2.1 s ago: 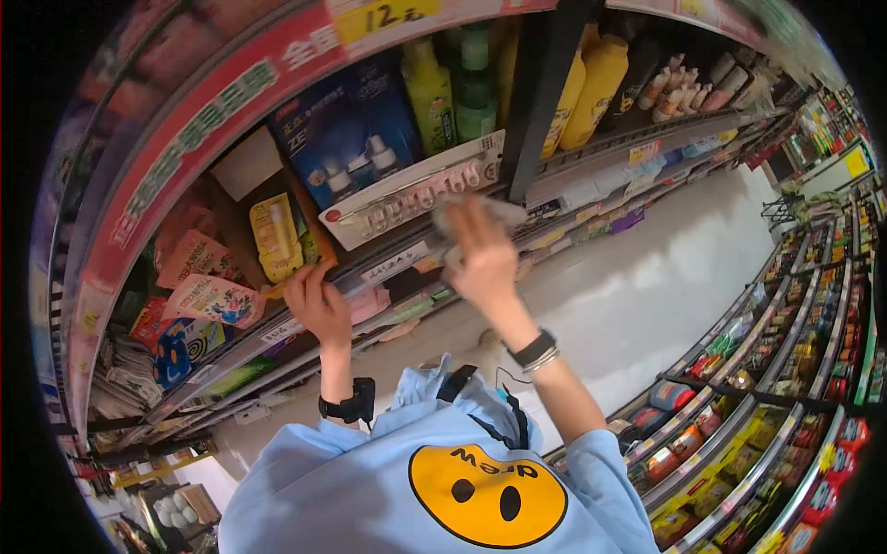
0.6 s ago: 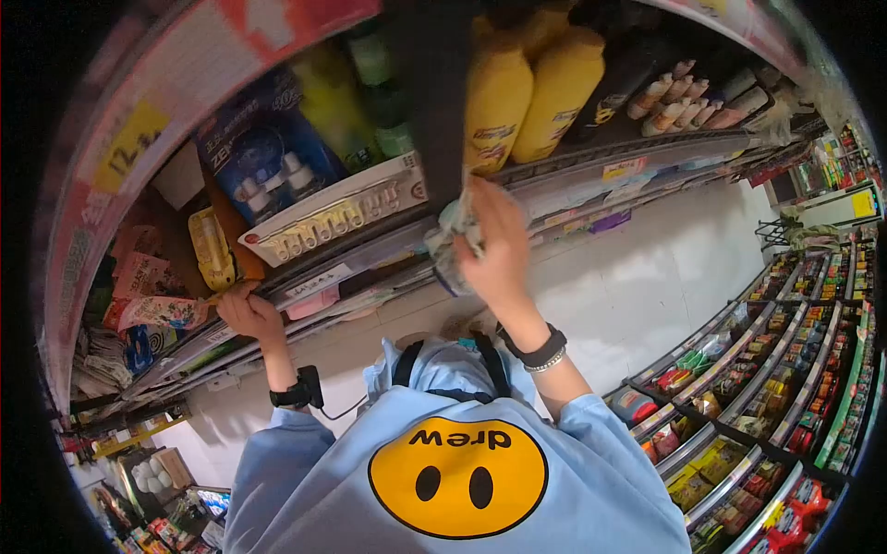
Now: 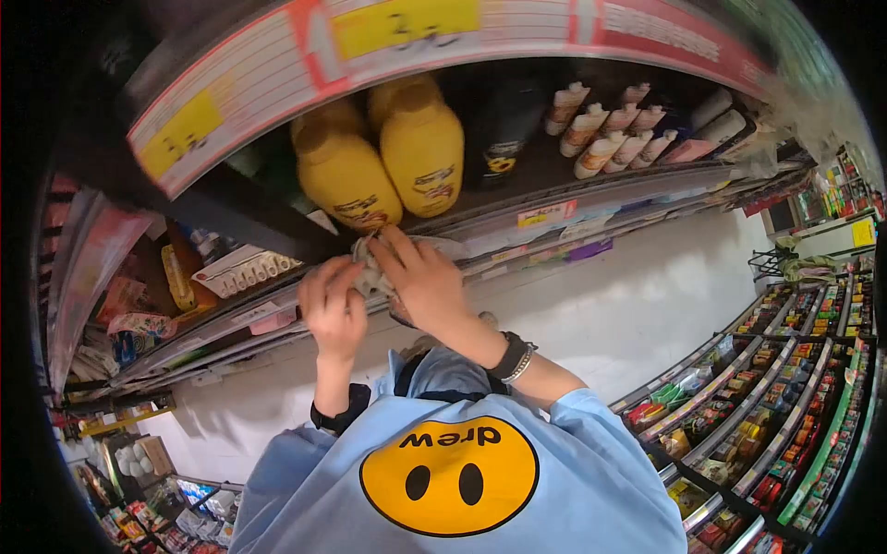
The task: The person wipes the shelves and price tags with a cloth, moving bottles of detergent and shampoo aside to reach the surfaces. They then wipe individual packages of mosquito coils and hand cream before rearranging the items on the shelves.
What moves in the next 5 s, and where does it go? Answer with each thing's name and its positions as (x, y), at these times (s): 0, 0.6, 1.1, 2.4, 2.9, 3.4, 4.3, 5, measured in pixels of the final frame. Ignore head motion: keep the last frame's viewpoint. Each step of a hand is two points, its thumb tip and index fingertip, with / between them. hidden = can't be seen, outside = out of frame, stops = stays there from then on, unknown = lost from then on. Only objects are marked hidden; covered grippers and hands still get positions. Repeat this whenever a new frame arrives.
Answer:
green and white cloth: (381, 263) (457, 230) (428, 239) (461, 235) (584, 228) (396, 294) (376, 264) (555, 225)
left hand: (342, 286)/(351, 265) (383, 267)/(381, 239) (384, 261)/(380, 235) (380, 255)/(377, 233) (402, 264)/(393, 237) (356, 298)/(326, 290) (389, 271)/(363, 265) (580, 253)/(595, 238)
right hand: (400, 290)/(380, 241) (462, 252)/(465, 219) (424, 261)/(412, 226) (465, 251)/(457, 212) (601, 228)/(608, 204) (458, 332)/(437, 282) (558, 270)/(551, 265) (572, 277)/(566, 273)

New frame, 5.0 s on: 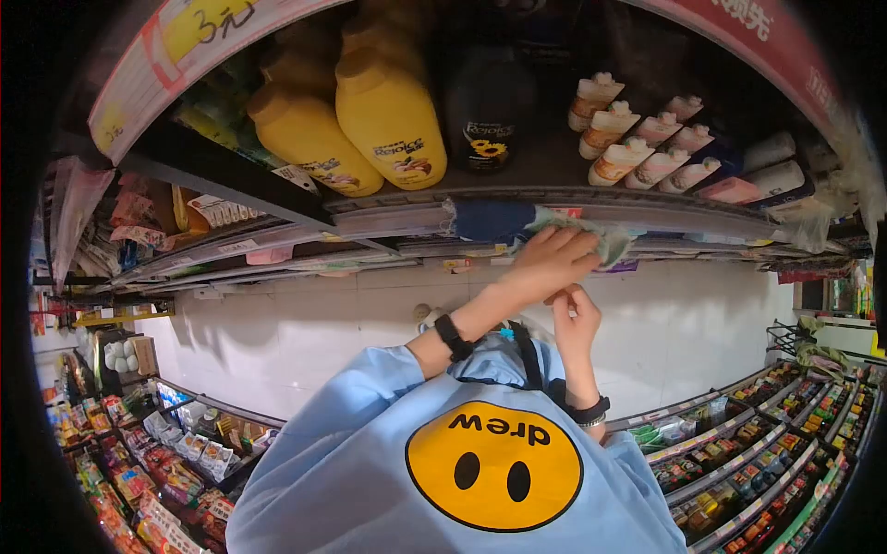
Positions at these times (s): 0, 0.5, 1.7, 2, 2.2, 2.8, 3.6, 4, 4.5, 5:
green and white cloth: (554, 231) (507, 264) (449, 294) (444, 301) (415, 301) (416, 295) (434, 295) (397, 214) (422, 224) (500, 218)
left hand: (574, 269)/(594, 257) (489, 277)/(493, 253) (388, 298)/(410, 283) (375, 306)/(399, 297) (400, 328)/(425, 334) (348, 277)/(349, 249) (424, 312)/(421, 275) (330, 275)/(345, 252) (360, 258)/(354, 210) (366, 241)/(353, 192)
right hand: (559, 293)/(554, 286) (491, 315)/(518, 262) (519, 303)/(522, 296) (513, 329)/(515, 317) (465, 317)/(470, 265) (477, 297)/(477, 299) (436, 331)/(443, 260) (387, 247)/(373, 213) (397, 238)/(389, 209) (462, 226)/(470, 194)

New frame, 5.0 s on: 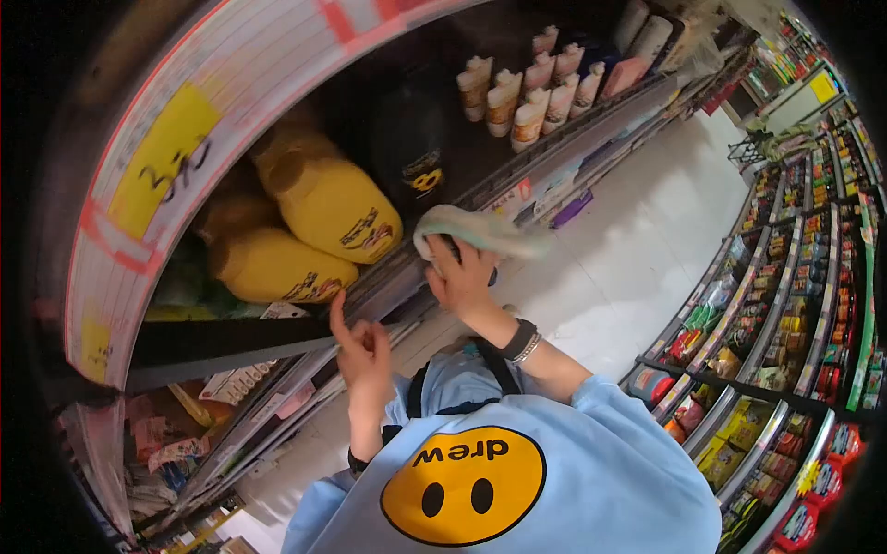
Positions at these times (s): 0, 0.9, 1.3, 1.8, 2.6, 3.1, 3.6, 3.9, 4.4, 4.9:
green and white cloth: (468, 231) (544, 161) (568, 151) (581, 149) (647, 163) (655, 132) (645, 113) (649, 112) (661, 103) (622, 106)
orange and white hand cream tube: (528, 122) (528, 122) (528, 122) (528, 122) hidden hidden hidden (526, 105) (548, 90) (555, 92)
left hand: (375, 327)/(335, 294) (454, 237)/(455, 219) (487, 202)/(491, 175) (496, 180)/(494, 162) (540, 125)/(527, 114) (534, 124)/(519, 96) (539, 133)/(516, 90) (547, 124)/(525, 82) (551, 124)/(527, 82) (551, 111)/(524, 83)
right hand: (443, 260)/(433, 229) (529, 191)/(519, 161) (557, 184)/(547, 151) (576, 186)/(564, 155) (649, 149)/(639, 140) (628, 101)/(608, 83) (617, 77)/(599, 65) (622, 69)/(604, 57) (613, 51)/(592, 47) (577, 84)/(554, 66)

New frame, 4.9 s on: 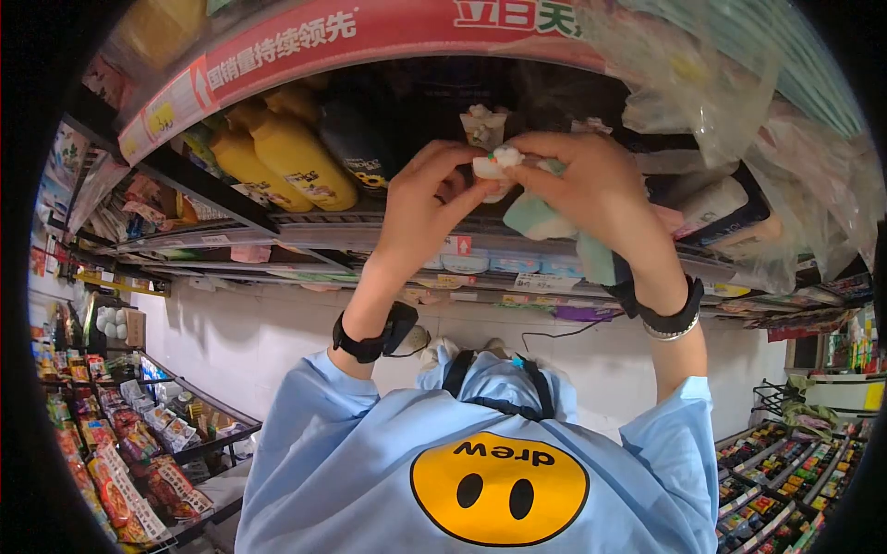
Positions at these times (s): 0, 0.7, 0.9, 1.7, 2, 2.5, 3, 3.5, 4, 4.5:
green and white cloth: (561, 229) (610, 276) (591, 268) (576, 251) (574, 250) (611, 268) (639, 306) (657, 340) (664, 294) (647, 216)
left hand: (488, 188)/(476, 149) (485, 196)/(474, 174) (481, 195)/(472, 170) (469, 142)/(468, 123) (465, 140)/(470, 120) (475, 91)/(478, 71) (523, 100)/(528, 85) (543, 114)/(547, 101) (546, 121)/(550, 107) (549, 124)/(553, 107)
right hand: (514, 175)/(517, 149) (598, 213)/(597, 186) (577, 207)/(574, 176) (561, 193)/(569, 182) (563, 191)/(567, 176) (612, 189)/(607, 174) (655, 233)/(645, 223) (679, 278)/(670, 265) (668, 230)/(657, 227) (623, 156)/(629, 132)

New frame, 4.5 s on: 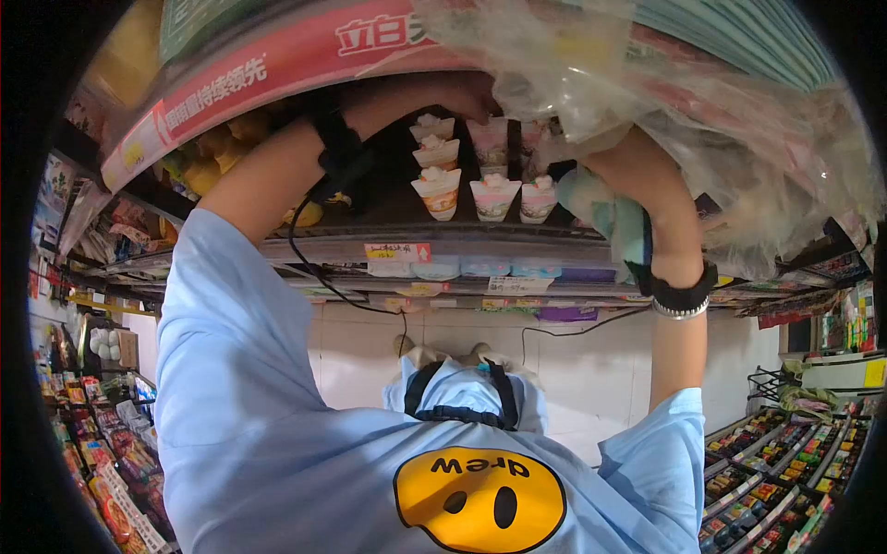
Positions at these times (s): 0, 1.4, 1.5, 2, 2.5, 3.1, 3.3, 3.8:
green and white cloth: (607, 211) (544, 308) (530, 294) (520, 268) (529, 259) (542, 269) (534, 268) (529, 265)
pink and white hand cream tube: (489, 140) (479, 131) (479, 131) (479, 131) (491, 119) (500, 123) (498, 132) (504, 141)
pink and white hand cream tube: (538, 199) (523, 206) (514, 216) (508, 209) (518, 208) (530, 206) (550, 196) (545, 188)
left hand: (496, 126)/(501, 109) (500, 231)/(522, 182) (491, 234)/(508, 192) (492, 213)/(498, 189) (491, 154)/(501, 119) (496, 161)/(497, 128) (513, 160)/(484, 129) (520, 158)/(489, 132)
right hand: (578, 151)/(584, 127) (511, 232)/(538, 187) (501, 229)/(528, 183) (506, 216)/(513, 185) (497, 217)/(496, 201) (544, 216)/(553, 201) (558, 211)/(569, 195) (555, 205)/(566, 192)

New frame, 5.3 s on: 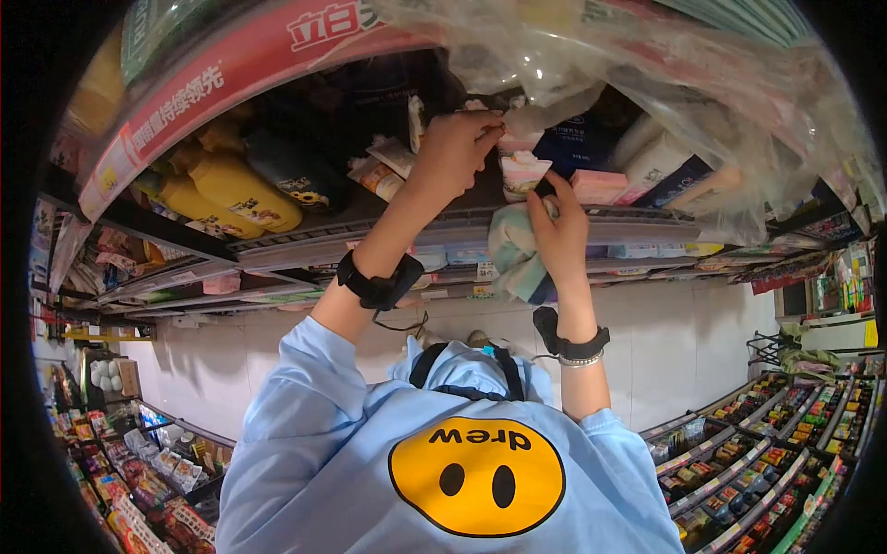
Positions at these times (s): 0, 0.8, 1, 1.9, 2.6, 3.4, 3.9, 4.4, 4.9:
green and white cloth: (518, 251) (519, 250) (518, 250) (518, 252) (517, 258) (517, 282) (524, 297) (526, 308) (520, 308)
pink and white hand cream tube: (450, 191) (450, 191) (450, 191) (450, 191) (450, 191) (450, 191) (434, 179) (469, 163) (477, 158)
pink and white hand cream tube: (480, 122) (480, 136) (481, 139) (478, 137) (463, 130) (459, 123) stops
left hand: (498, 137)/(500, 130) (492, 121)/(494, 107) (517, 91)/(511, 59) (512, 93)/(514, 59) (466, 92)/(459, 75) (415, 158)/(406, 143) (414, 170)/(409, 161) (465, 142)/(469, 131) (475, 133)/(483, 123)
right hand: (530, 195)/(544, 171) (528, 192)/(541, 173) (529, 193)/(542, 172) (531, 195)/(542, 174) (531, 203)/(542, 182) (544, 226)/(549, 204) (552, 244)/(546, 226) (554, 257)/(550, 244) (546, 257)/(542, 244)

